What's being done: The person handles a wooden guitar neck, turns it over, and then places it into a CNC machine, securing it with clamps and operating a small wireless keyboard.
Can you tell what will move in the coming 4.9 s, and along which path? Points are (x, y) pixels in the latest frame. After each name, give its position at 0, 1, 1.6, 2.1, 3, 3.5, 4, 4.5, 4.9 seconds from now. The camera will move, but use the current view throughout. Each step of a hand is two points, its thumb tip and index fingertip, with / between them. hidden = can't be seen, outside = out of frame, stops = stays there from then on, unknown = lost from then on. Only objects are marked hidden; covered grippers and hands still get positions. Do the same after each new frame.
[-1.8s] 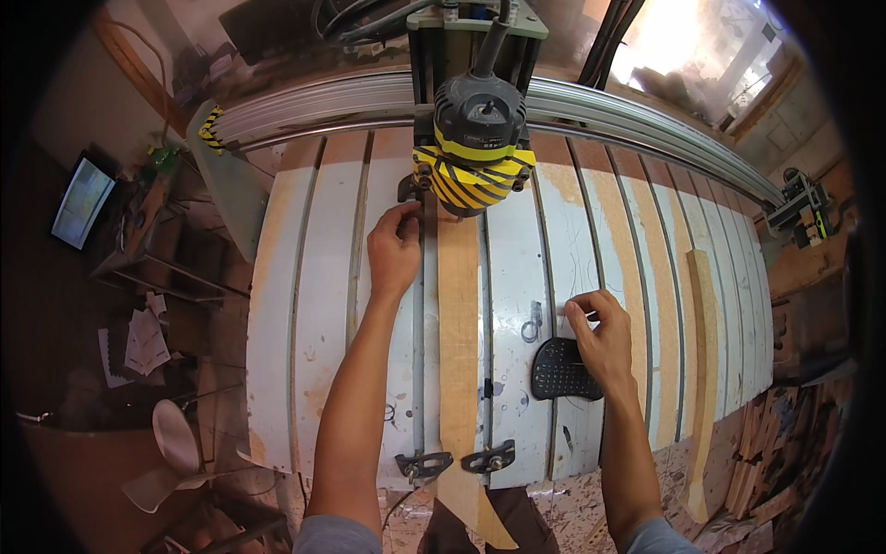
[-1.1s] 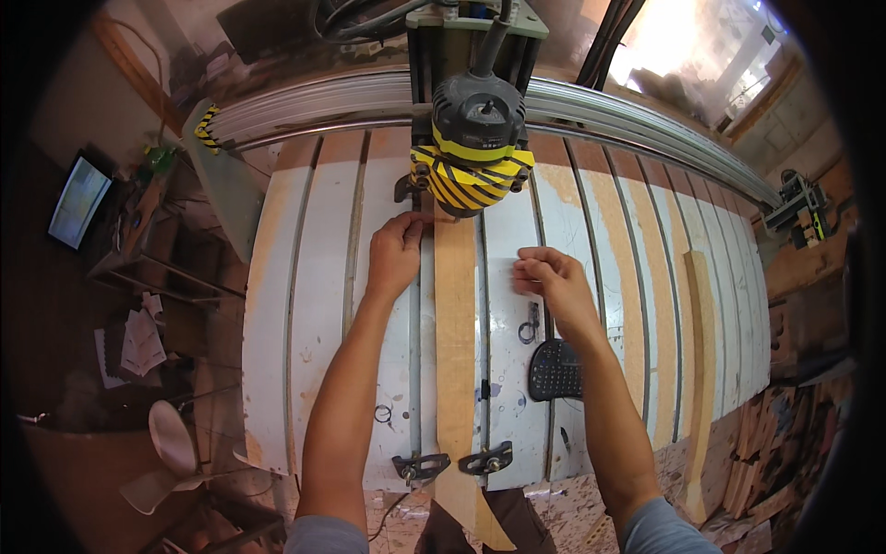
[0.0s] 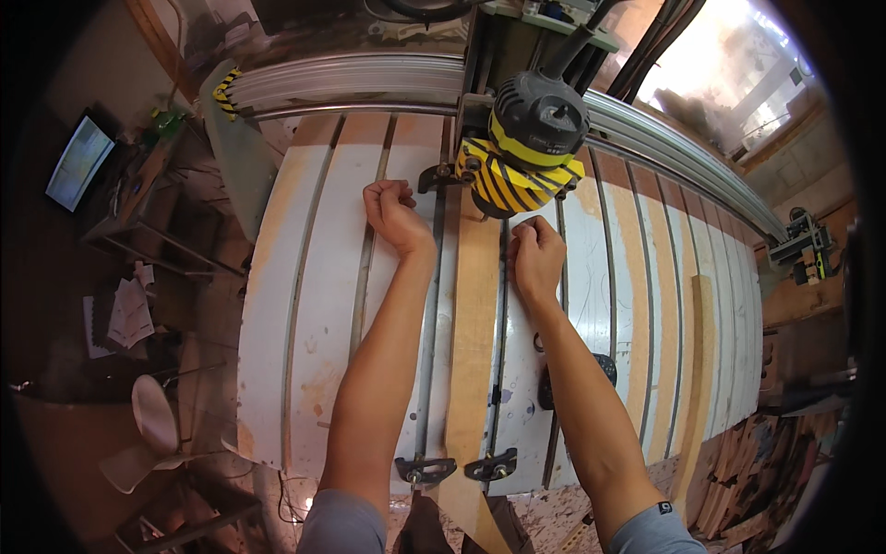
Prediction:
left hand: (393, 182)/(395, 180) (413, 165)/(407, 164) (394, 170)/(389, 162) (446, 175)/(438, 161) (452, 172)/(441, 160) (437, 182)/(432, 164) (437, 184)/(432, 163) (438, 183)/(433, 163) (437, 174)/(442, 159)
right hand: (528, 226)/(516, 235) (531, 229)/(516, 240) (530, 229)/(515, 237) (533, 187)/(533, 174) (518, 170)/(526, 160) (545, 184)/(539, 177) (545, 169)/(534, 163) (518, 187)/(526, 180) (515, 188)/(523, 177)

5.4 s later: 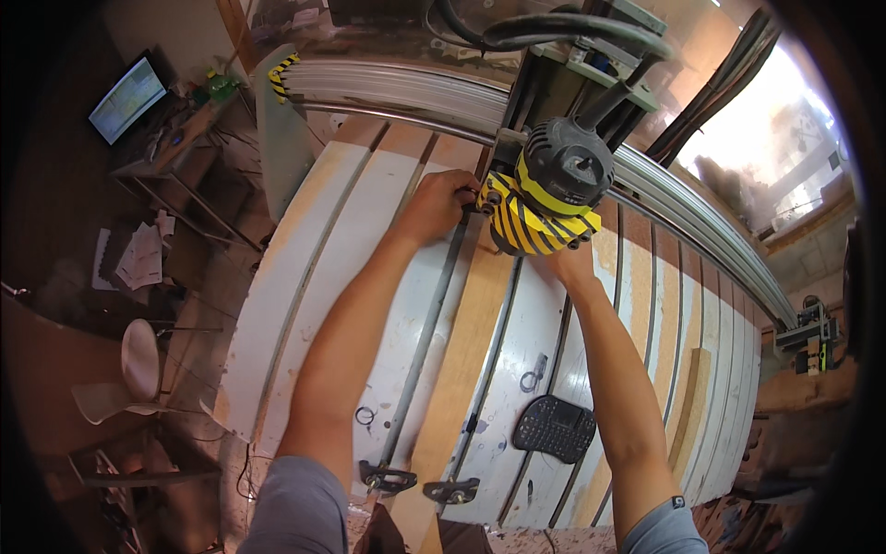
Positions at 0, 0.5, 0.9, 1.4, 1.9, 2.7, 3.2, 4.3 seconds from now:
black metal hold-down clamp: hidden (533, 221) (533, 221) (517, 211) (521, 206) (534, 214) (553, 224) (553, 224)
black metal hold-down clamp: (451, 490) (451, 490) (451, 490) (451, 490) (451, 490) (451, 490) (451, 490) (451, 464)
left hand: (468, 196)/(476, 188) (421, 180)/(422, 175) (459, 170)/(474, 185) (450, 181)/(461, 187) (462, 189)/(468, 184) (428, 195)/(435, 186) (444, 201)/(459, 183) (391, 458)/(382, 442)
right hand: (535, 228)/(538, 214) (555, 268)/(564, 257) (564, 268)/(565, 268) (523, 214)/(529, 203) (527, 208)/(527, 217) (527, 208)/(538, 216) (598, 302)/(600, 310) (463, 470)/(476, 466)

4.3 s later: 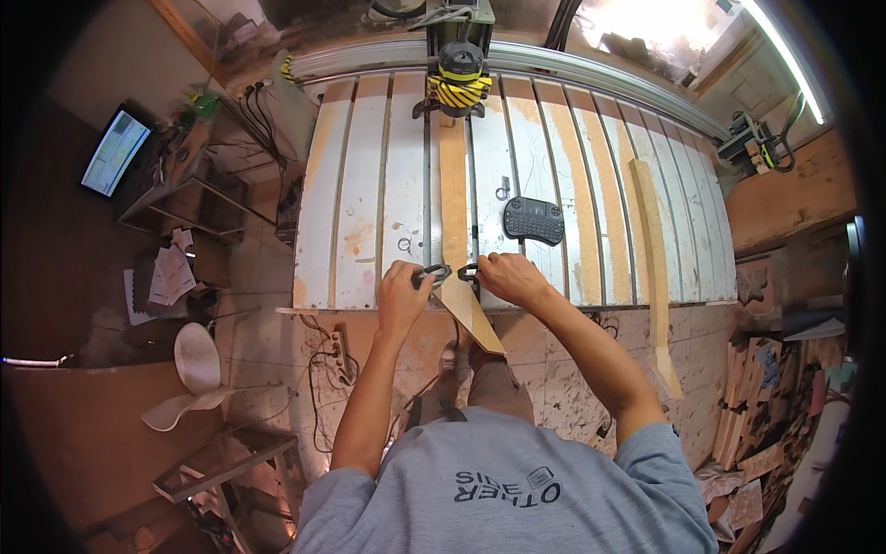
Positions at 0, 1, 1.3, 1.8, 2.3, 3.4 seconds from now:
left hand: (429, 278)/(419, 271) (409, 280)/(424, 277) (407, 277)/(403, 275) (423, 273)/(405, 277) stops

